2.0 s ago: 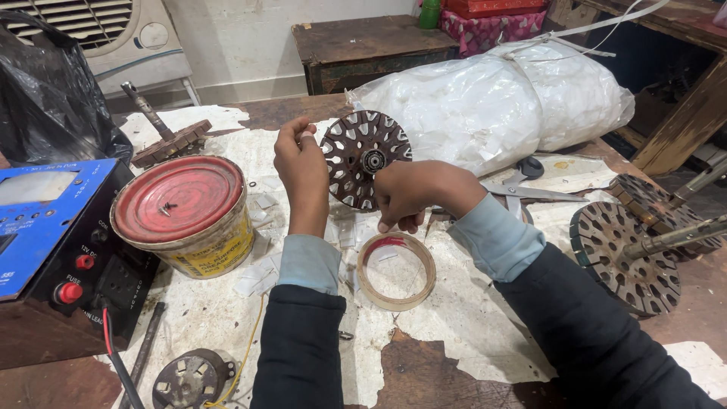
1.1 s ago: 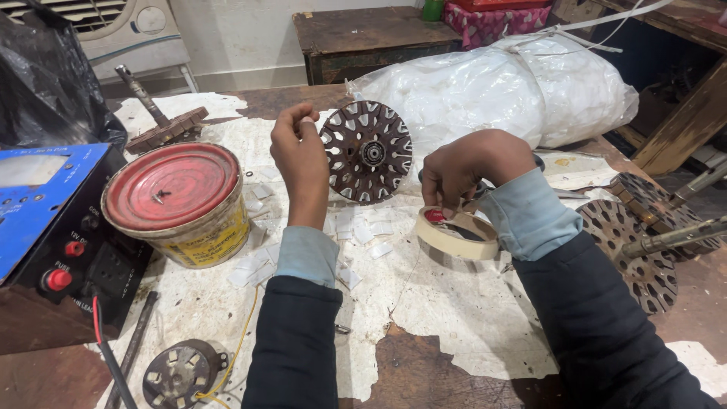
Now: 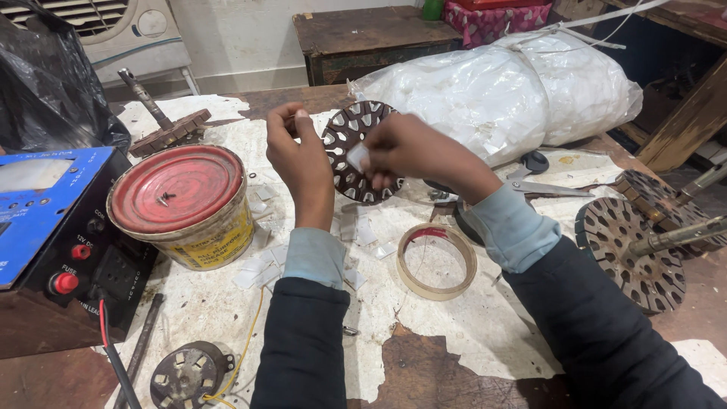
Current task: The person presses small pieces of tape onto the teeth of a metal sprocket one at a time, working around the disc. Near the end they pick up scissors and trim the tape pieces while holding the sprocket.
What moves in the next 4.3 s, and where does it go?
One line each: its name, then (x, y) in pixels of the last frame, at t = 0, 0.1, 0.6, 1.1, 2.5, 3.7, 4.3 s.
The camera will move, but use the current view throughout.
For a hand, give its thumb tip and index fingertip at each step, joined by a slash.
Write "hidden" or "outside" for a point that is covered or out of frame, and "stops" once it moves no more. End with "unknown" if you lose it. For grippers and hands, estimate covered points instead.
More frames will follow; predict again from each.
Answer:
small white tape piece: (359, 158) (359, 125) (359, 117) (358, 108) (383, 119) (367, 125) hidden
left hand: (302, 111)/(305, 112) (315, 102)/(318, 113) (348, 95)/(361, 124) (350, 102)/(353, 99) (329, 97)/(323, 88) (339, 110)/(345, 109) (345, 112)/(349, 111)
right hand: (365, 161)/(365, 168) (363, 128)/(362, 140) (370, 119)/(355, 107) (364, 120)/(361, 92) (392, 122)/(392, 118) (375, 121)/(376, 119) (381, 124)/(384, 128)

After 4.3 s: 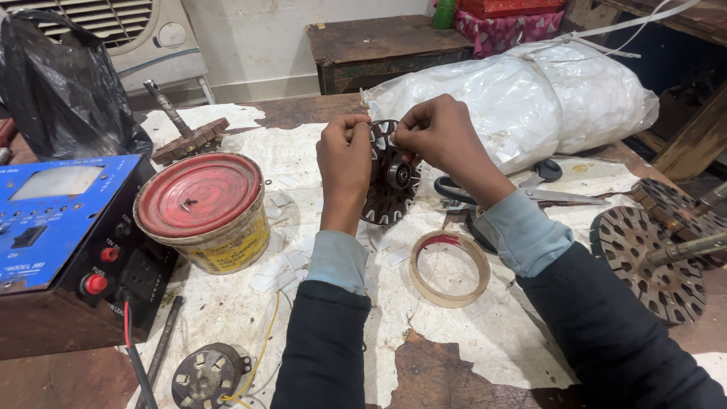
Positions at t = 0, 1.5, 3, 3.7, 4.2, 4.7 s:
small white tape piece: hidden (399, 142) (392, 141) (394, 137) (396, 137) (385, 134)
left hand: (361, 124)/(365, 122) (401, 138)/(362, 123) (396, 145)/(370, 126) (394, 136)/(370, 120) (396, 151)/(374, 119) (384, 152)/(365, 116)
right hand: (396, 135)/(399, 139) (401, 141)/(389, 110) (396, 144)/(389, 122) (397, 139)/(389, 119) (401, 141)/(392, 120) (387, 128)/(383, 121)

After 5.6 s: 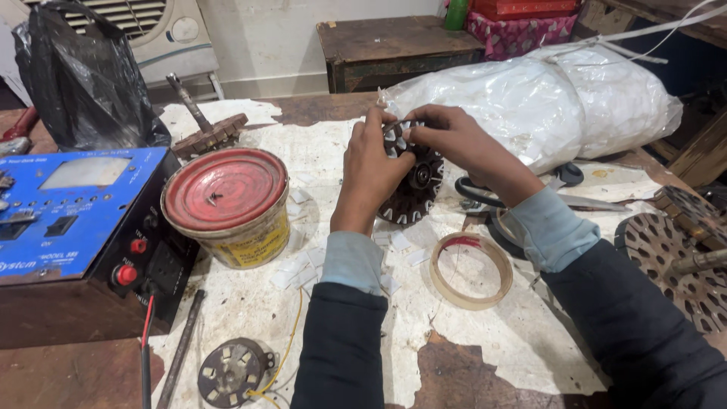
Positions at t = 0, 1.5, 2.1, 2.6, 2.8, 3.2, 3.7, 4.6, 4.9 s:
dark slotted metal disc with white inserts: (410, 174) (416, 166) (412, 164) (406, 158) (406, 160) (393, 159) (417, 148) (420, 153) (420, 153)
left hand: (411, 155)/(390, 118) (415, 143)/(388, 115) (410, 141)/(380, 116) (401, 138)/(375, 113) (404, 139)/(375, 113) (455, 117)/(444, 82) (426, 139)/(424, 96) (338, 78)/(326, 61) (262, 49)/(278, 52)
right hand: (411, 133)/(404, 125) (418, 148)/(409, 118) (414, 147)/(405, 116) (409, 143)/(397, 111) (409, 143)/(399, 112) (414, 135)/(406, 114) (437, 135)/(430, 103) (366, 194)/(345, 182) (351, 195)/(316, 172)

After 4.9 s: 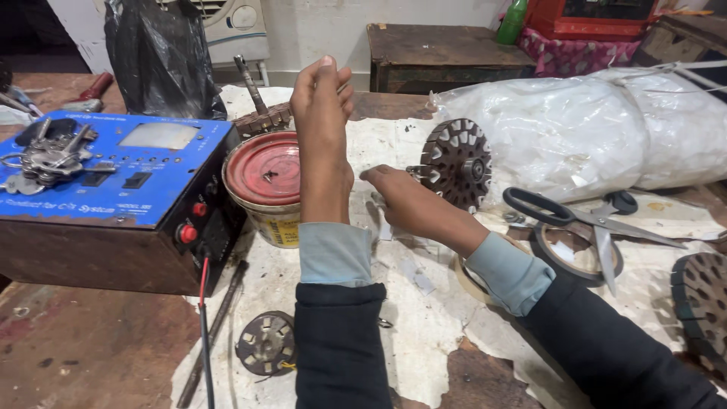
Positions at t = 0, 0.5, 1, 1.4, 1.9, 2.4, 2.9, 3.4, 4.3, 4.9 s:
small white tape piece: hidden hidden (422, 157) (451, 127) (458, 116) (462, 109) (458, 118) (460, 134) (457, 153) (457, 152)
left hand: (331, 60)/(343, 62) (391, 89)/(383, 95) (423, 106)/(418, 129) (454, 107)/(451, 127) (452, 112)/(454, 110) (458, 102)/(463, 106) (449, 116)/(453, 112) (450, 122)/(452, 118) (440, 129)/(422, 154) (442, 129)/(422, 153)
right hand: (389, 202)/(360, 176) (379, 204)/(380, 206) (425, 138)/(419, 137) (465, 127)/(462, 120) (474, 118)/(465, 113) (472, 107)/(476, 101) (464, 144)/(461, 103) (473, 136)/(470, 126) (466, 153)/(463, 145) (466, 156)/(465, 148)

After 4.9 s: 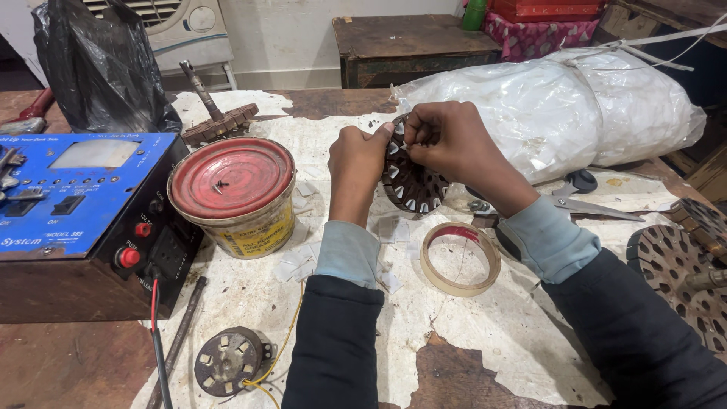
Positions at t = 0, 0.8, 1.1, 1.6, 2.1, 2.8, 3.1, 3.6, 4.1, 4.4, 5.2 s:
right hand: (415, 151)/(412, 143) (409, 146)/(410, 136) (411, 145)/(406, 117) (415, 146)/(410, 118) (419, 145)/(415, 112) (411, 147)/(425, 106) (419, 147)/(416, 120) (423, 146)/(405, 113) (419, 127)/(411, 110) (413, 142)/(401, 115) (413, 148)/(409, 104)

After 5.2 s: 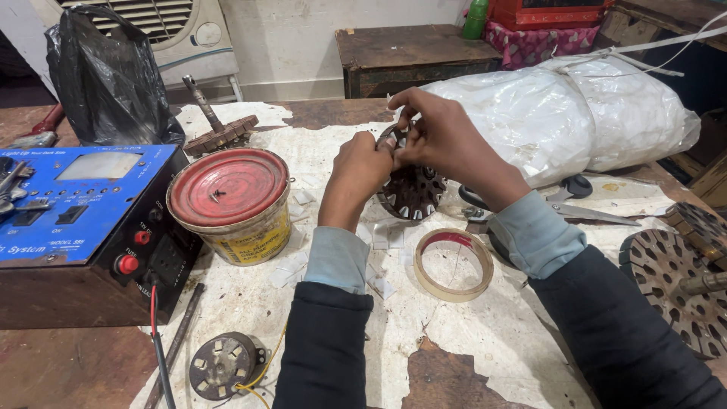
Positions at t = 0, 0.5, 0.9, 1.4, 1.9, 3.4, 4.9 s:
dark slotted metal disc with white inserts: (411, 172) (410, 170) (410, 169) (410, 169) (413, 169) (416, 157) (407, 157)
left hand: (389, 139)/(374, 151) (393, 146)/(378, 153) (406, 148)/(382, 150) (403, 146)/(374, 146) (399, 152)/(374, 150) (396, 146)/(397, 117) (393, 139)/(391, 115)
right hand: (396, 155)/(391, 114) (404, 168)/(396, 123) (410, 162)/(389, 122) (407, 145)/(389, 119) (411, 142)/(391, 121) (413, 142)/(403, 122) (415, 140)/(409, 118)

